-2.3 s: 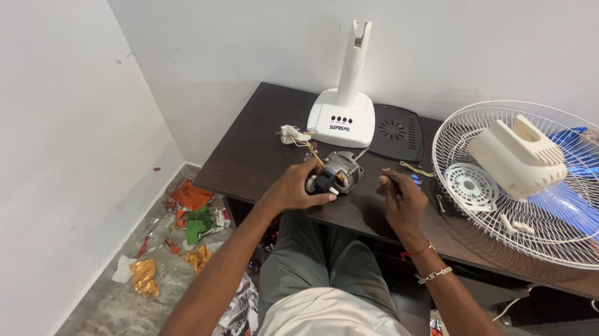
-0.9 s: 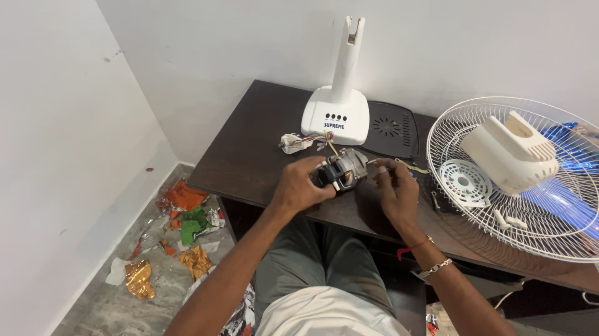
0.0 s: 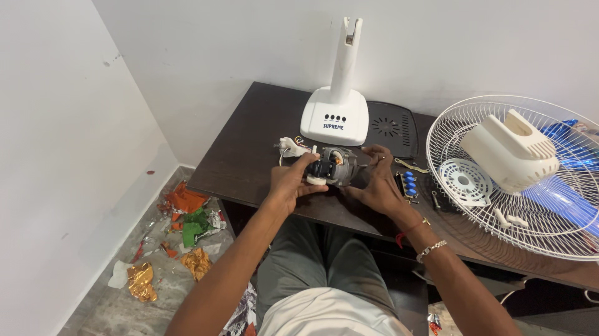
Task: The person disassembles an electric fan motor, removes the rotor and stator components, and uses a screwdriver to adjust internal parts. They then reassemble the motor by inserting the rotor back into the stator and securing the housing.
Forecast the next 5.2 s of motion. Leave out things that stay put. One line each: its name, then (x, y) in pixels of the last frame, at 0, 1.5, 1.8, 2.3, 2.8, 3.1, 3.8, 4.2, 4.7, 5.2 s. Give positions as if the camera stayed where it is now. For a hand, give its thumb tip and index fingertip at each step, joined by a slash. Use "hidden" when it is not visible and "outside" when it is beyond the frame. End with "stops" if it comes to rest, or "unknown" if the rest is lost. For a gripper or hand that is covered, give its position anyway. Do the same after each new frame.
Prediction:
metal fan motor with wires: (334, 167) (342, 159) (348, 155) (338, 158) (343, 165) (325, 168) (326, 161) (325, 160) (328, 160) (329, 165)
small blue screwdriver: hidden hidden hidden (371, 180) (385, 164) (372, 151) (352, 169) (352, 168) (350, 175) (351, 180)
round white plastic crank disc: (316, 181) (330, 138) (349, 129) (364, 153) (363, 168) (339, 179) (343, 177) (341, 176) (341, 181) (342, 186)
left hand: (316, 155)/(318, 166) (331, 172)/(308, 147) (350, 180)/(326, 158) (353, 177)/(333, 140) (343, 192)/(340, 147) (314, 192)/(333, 148) (336, 191)/(320, 141) (334, 189)/(322, 138) (327, 182)/(308, 136) (330, 158)/(321, 140)
right hand: (346, 188)/(373, 148) (352, 154)/(380, 142) (362, 145)/(387, 150) (354, 162)/(344, 169) (389, 142)/(376, 152) (371, 151)/(370, 149) (353, 161)/(360, 156) (353, 158)/(362, 156) (354, 169)/(365, 165) (356, 172)/(368, 170)

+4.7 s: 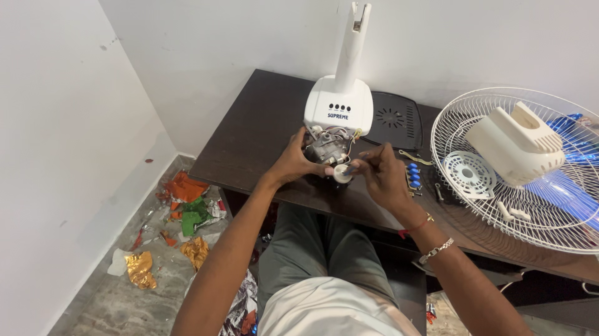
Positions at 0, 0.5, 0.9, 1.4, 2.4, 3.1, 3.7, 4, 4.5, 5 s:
small blue screwdriver: (353, 168) (354, 173) (353, 179) (356, 187) (357, 179) (354, 177) (357, 177) (357, 179) (354, 176) (352, 176)
round white plastic crank disc: (343, 174) (344, 178) (344, 183) (345, 188) (347, 185) stops
left hand: (329, 175)/(310, 128) (333, 150)/(324, 132) (332, 157)/(316, 133) (333, 159)/(306, 128) (333, 153)/(299, 125) (332, 152)/(299, 123) (333, 152)/(303, 124) stops
right hand: (357, 161)/(368, 158) (359, 165)/(371, 163) (354, 174)/(369, 172) (358, 189)/(374, 186) (350, 178)/(364, 176) (356, 175)/(358, 174) (357, 171)/(360, 158) (361, 174)/(362, 166) (361, 171)/(351, 167) (358, 172)/(349, 165)

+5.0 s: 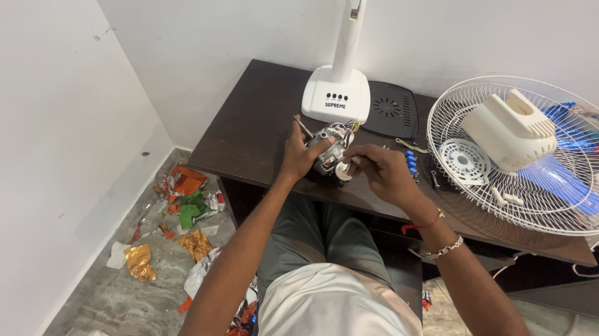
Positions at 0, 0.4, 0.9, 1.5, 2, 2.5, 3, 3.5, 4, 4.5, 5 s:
small blue screwdriver: (350, 164) (351, 163) (349, 163) (351, 152) (357, 142) (361, 141) (361, 140) (361, 135) (355, 137) (354, 141) (356, 147)
round white plastic crank disc: (344, 171) (345, 171) (343, 170) (343, 160) (351, 148) (354, 147) (353, 149) (351, 146) (351, 147) (350, 147) (353, 153)
left hand: (330, 140)/(304, 115) (330, 139)/(301, 114) (331, 139)/(310, 119) (324, 134)/(284, 119) (340, 153)/(326, 129) (341, 152)/(326, 127) (339, 153)/(325, 121) (337, 149)/(321, 122) (338, 149)/(321, 123) (337, 149)/(322, 122) (341, 154)/(327, 126)
right hand: (356, 160)/(347, 153) (349, 157)/(350, 152) (352, 157)/(344, 146) (352, 145)/(348, 127) (356, 132)/(352, 126) (370, 132)/(365, 136) (376, 139)/(364, 135) (365, 137)/(362, 133) (361, 128)/(361, 132) (360, 133)/(372, 134) (361, 144)/(367, 141)

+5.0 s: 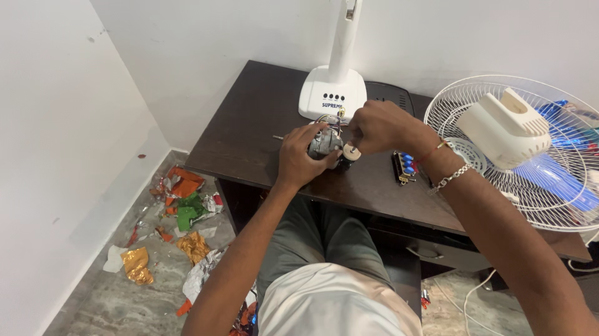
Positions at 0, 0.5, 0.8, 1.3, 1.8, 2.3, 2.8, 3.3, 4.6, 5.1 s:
right hand: (360, 142)/(365, 139) (365, 137)/(378, 139) (357, 145)/(373, 139) (365, 136)/(379, 137) (356, 144)/(374, 140) (355, 140)/(361, 138) (359, 136)/(369, 139) (364, 142)/(353, 139) (354, 142)/(362, 138) (371, 144)/(363, 145)

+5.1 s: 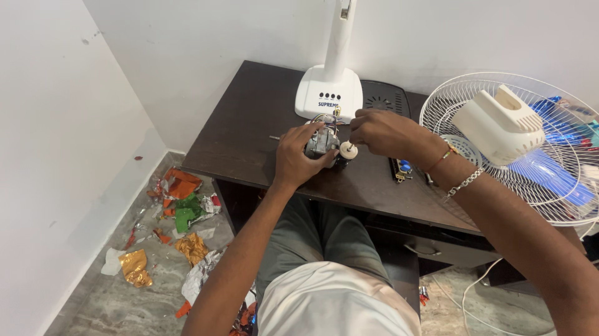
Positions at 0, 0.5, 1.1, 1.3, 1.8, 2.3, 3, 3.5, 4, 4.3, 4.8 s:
small blue screwdriver: (352, 145) (355, 139) (365, 122) (362, 131) (357, 138) (372, 121) (394, 142) (381, 154) (385, 122) (368, 118) (359, 131)
small metal screw: hidden hidden hidden hidden hidden (358, 125) (381, 145) (373, 157) (382, 160) (382, 160) hidden
right hand: (367, 143)/(359, 145) (366, 143)/(351, 144) (361, 114)/(363, 112) (357, 147)/(357, 138) (348, 149)/(347, 139) (368, 123)/(364, 123) (390, 149)/(387, 139) (389, 157)/(379, 155) (386, 131)/(385, 121) (371, 145)/(363, 110) (365, 118)/(354, 127)

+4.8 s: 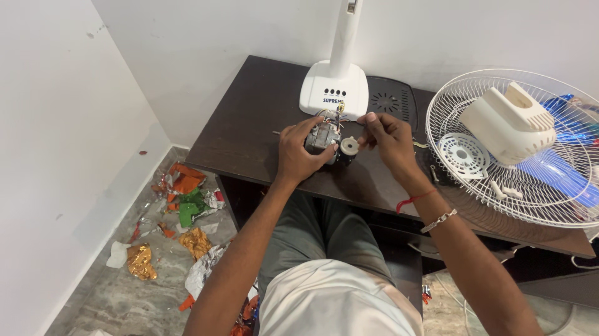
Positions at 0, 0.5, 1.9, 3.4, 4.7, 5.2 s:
small blue screwdriver: (364, 129) (359, 136) (361, 131) hidden (386, 88) (391, 117)
round white plastic crank disc: (349, 146) (349, 146) (351, 146) (323, 144) (359, 91) (371, 117)
left hand: (334, 147)/(321, 118) (332, 149)/(320, 119) (342, 155)/(328, 127) (325, 158)/(311, 137) (327, 165)/(317, 127) (327, 165)/(316, 126)
right hand: (371, 116)/(359, 124) (346, 159)/(351, 132) (346, 163)/(348, 136) (322, 161)/(325, 133) (350, 104)/(361, 83) (369, 134)/(370, 107)

